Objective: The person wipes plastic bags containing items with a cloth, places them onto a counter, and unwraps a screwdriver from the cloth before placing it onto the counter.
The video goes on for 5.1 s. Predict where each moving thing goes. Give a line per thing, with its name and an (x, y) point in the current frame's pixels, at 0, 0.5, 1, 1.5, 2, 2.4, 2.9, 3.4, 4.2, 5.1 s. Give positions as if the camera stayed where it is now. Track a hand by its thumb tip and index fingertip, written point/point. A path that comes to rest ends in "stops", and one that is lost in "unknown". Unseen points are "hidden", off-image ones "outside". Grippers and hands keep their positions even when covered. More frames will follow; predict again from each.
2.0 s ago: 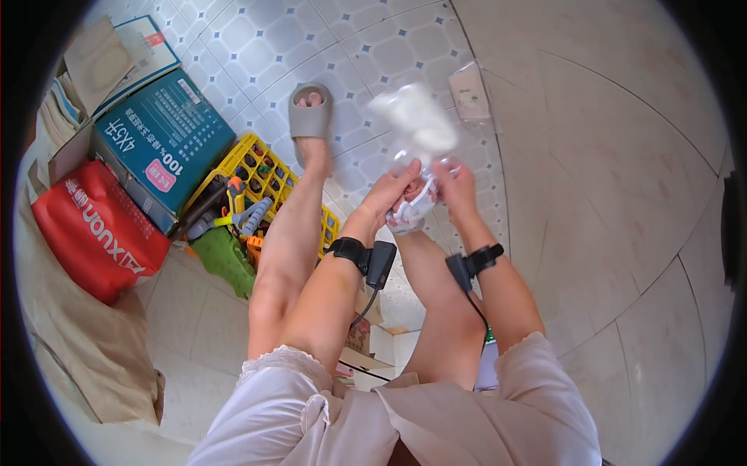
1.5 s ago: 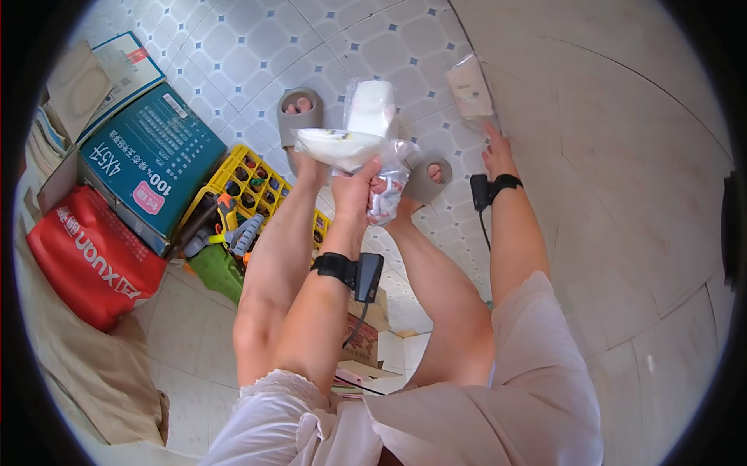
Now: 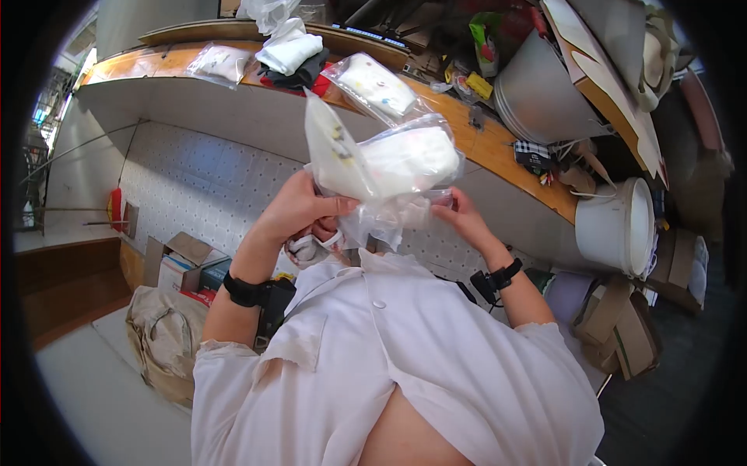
grey and pink patterned cloth: (313, 242) (474, 170) (445, 185) (415, 204) (392, 193) (301, 190) (284, 209) (313, 225) (325, 247) (345, 229)
clear bag with pink socks: (403, 214) (501, 231) (502, 205) (488, 202) (421, 212) (354, 223) (379, 210) (383, 234) (402, 190) (334, 191)
clear bag with cream socks: (335, 151) (476, 93) (482, 106) stops
clear bag with white socks: (409, 157) (500, 94) stops
left hand: (356, 205)/(355, 194) (499, 147)/(480, 146) (449, 148)/(447, 149) (394, 191)/(403, 163) (368, 187)/(363, 153) (288, 187)/(299, 172) (253, 213)/(258, 197) (379, 210)/(366, 178) (330, 224)/(333, 220) (298, 204)/(318, 178)
right hand: (433, 209)/(437, 203) (527, 251)/(530, 245) (536, 215)/(529, 209) (531, 195)/(507, 188) (394, 184)/(368, 178) (383, 192)/(344, 200) (414, 175)/(380, 182) (368, 191)/(367, 194) (436, 126)/(419, 141) (346, 236)/(338, 222)

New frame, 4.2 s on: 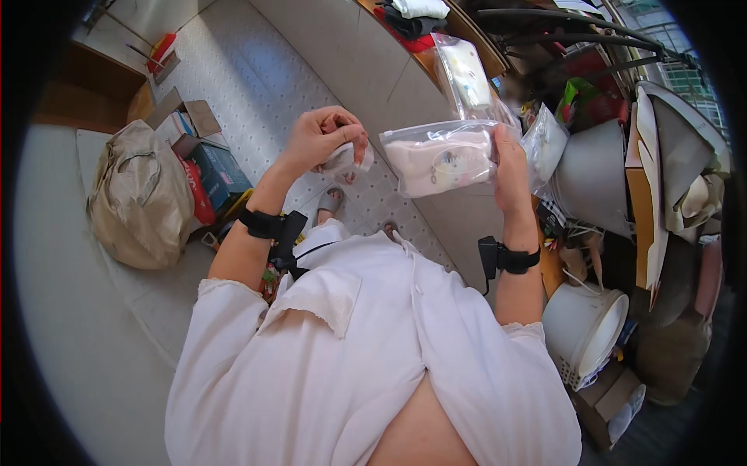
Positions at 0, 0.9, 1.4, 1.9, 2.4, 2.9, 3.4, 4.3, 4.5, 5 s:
grey and pink patterned cloth: (348, 158) (373, 158) (401, 148) (354, 149) (357, 126) (345, 126) (358, 125) (360, 94) (373, 80) (355, 100)
clear bag with pink socks: (441, 160) (384, 123) (321, 114) (335, 109) (331, 105) (314, 98) (316, 90) (365, 165) (370, 152) (345, 171)
left hand: (368, 140)/(371, 140) (350, 109)/(379, 102) (297, 86)/(334, 80) (319, 94)/(355, 88) (344, 104)/(367, 103) (329, 112)/(358, 102) (335, 110)/(361, 98) (372, 143)/(377, 105) (362, 164)/(372, 125) (363, 140)/(378, 127)
right hand: (504, 125)/(481, 130) (372, 161)/(368, 150) (408, 157)/(419, 138) (348, 160)/(359, 143) (358, 134)/(370, 115) (341, 133)/(355, 116) (364, 134)/(370, 117) (365, 104)/(367, 86) (384, 82)/(380, 69) (345, 126)/(348, 100)

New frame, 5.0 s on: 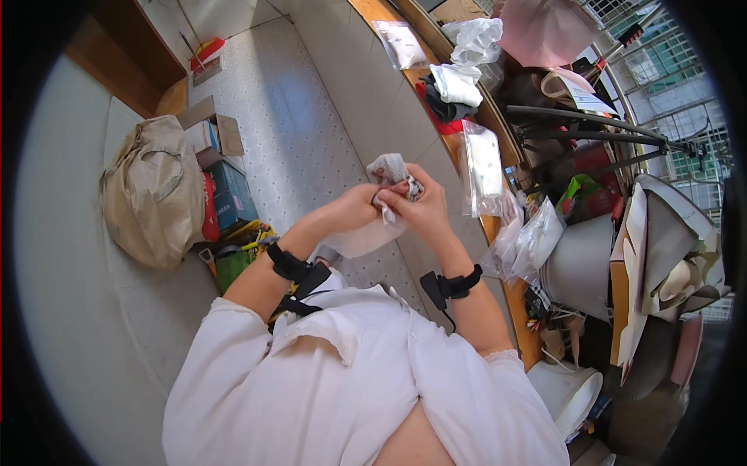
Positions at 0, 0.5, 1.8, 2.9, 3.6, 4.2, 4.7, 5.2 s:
grey and pink patterned cloth: (391, 177) (438, 177) (365, 178) (437, 221) (432, 219) (452, 229) (516, 323) (573, 309)
clear bag with pink socks: (366, 235) (372, 227) (364, 133) (364, 57) (388, 14) (392, 21) stops
clear bag with cream socks: (536, 236) (536, 236) (536, 236) (536, 236) (536, 236) (536, 236) (527, 236) (542, 273)
left hand: (388, 212)/(402, 203) (380, 205)/(390, 193) (332, 116)/(360, 105) (350, 39)/(365, 39) (388, 17)/(375, 8) (454, 187)/(460, 186) (549, 235)/(543, 205) (562, 255)/(566, 258)
right hand: (378, 199)/(385, 175) (447, 160)/(444, 157) (363, 216)/(366, 190) (451, 223)/(442, 228) (448, 226)/(440, 231) (476, 240)/(466, 244) (538, 340)/(525, 333) (568, 325)/(572, 310)

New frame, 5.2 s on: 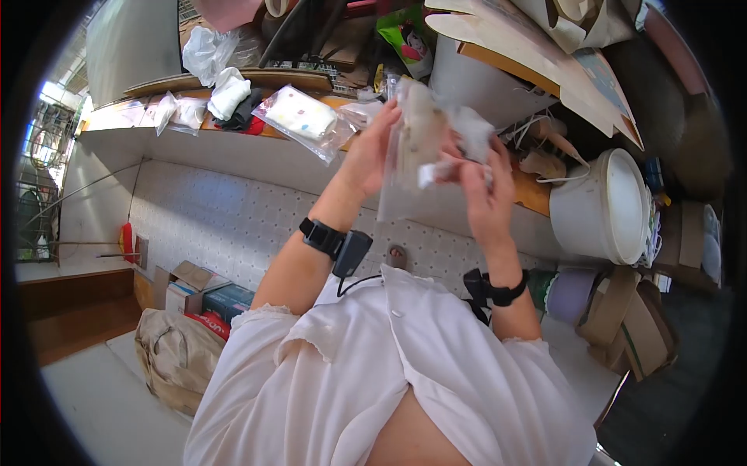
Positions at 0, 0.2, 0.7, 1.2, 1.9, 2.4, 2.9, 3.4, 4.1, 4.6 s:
grey and pink patterned cloth: (465, 142) (406, 113) (368, 144) (363, 150) (363, 161) (360, 161) (416, 159) (404, 177) (364, 184) (347, 211)
clear bag with cream socks: (414, 140) (415, 190) (377, 205) (359, 207) (365, 225) (346, 228) (323, 203) (296, 208) (320, 226) (321, 196)
left hand: (398, 109)/(417, 102) (390, 140)/(411, 126) (354, 155)/(374, 142) (322, 145)/(356, 138) (334, 160)/(367, 167) (340, 155)/(354, 167) (300, 149)/(320, 156) (256, 154)/(280, 156) (297, 167)/(314, 176) (282, 155)/(304, 153)
right hand: (474, 165)/(471, 142) (405, 133)/(413, 109) (371, 163)/(377, 140) (371, 175)/(380, 146) (370, 191)/(383, 155) (353, 194)/(368, 156) (422, 163)/(421, 150) (412, 159)/(413, 148) (355, 179)/(359, 155) (346, 194)/(343, 184)

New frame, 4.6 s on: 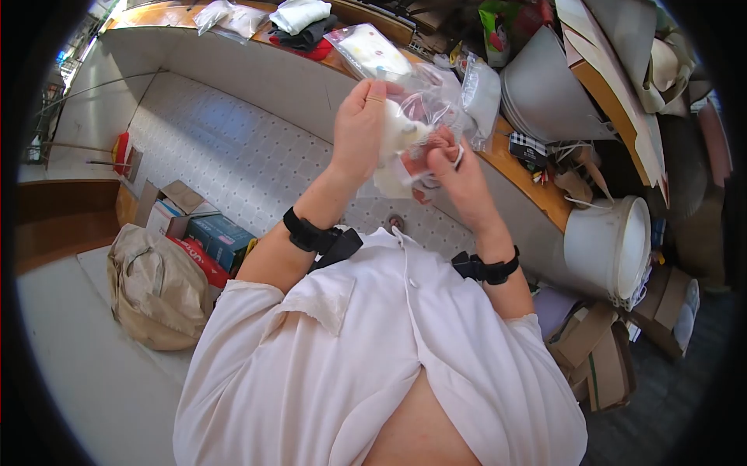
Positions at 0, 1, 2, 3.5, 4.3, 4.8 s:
grey and pink patterned cloth: (426, 163) (426, 149) (425, 99) (443, 136) (442, 131) (405, 138)
clear bag with cream socks: (399, 140) (408, 75) (409, 148) (399, 161) (351, 147) (330, 120)
left hand: (378, 83)/(399, 90) (346, 70)/(351, 66) (424, 163)/(433, 131) (397, 129)/(405, 121) (361, 129)/(362, 122) (324, 79)/(327, 75)
right hand: (435, 146)/(428, 136) (464, 134)/(441, 131) (413, 126)/(437, 94) (421, 145)/(432, 138) (428, 144)/(438, 123) (382, 145)/(388, 137)

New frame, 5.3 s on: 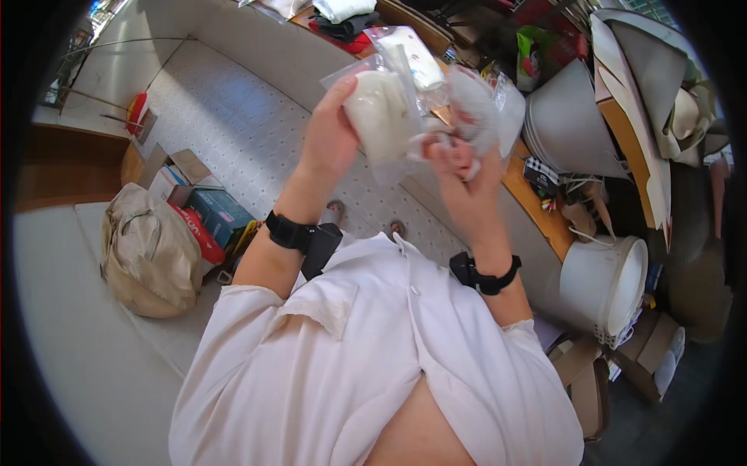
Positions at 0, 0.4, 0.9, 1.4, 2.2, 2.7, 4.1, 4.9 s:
grey and pink patterned cloth: (461, 128) (429, 159) (415, 187) (382, 181) (336, 93) (515, 141) (492, 84) (485, 86)
clear bag with cream socks: (381, 114) (350, 86) (401, 161) (333, 86) outside outside stops
clear bag with white socks: (509, 112) (509, 112) (509, 112) (509, 112) (509, 112) (509, 112) (456, 143) (445, 121)
left hand: (349, 77)/(369, 70) (286, 58)/(322, 41) (400, 81)/(404, 83) (260, 59)/(277, 55) outside (368, 86)/(375, 91) (467, 97)/(489, 108) (462, 57)/(491, 77)
right hand: (435, 147)/(451, 123) (419, 186)/(423, 163) (392, 149)/(383, 143) (364, 144)/(363, 149) (340, 85)/(342, 93) (504, 130)/(511, 138) (485, 98)/(491, 83) (466, 108)/(478, 93)

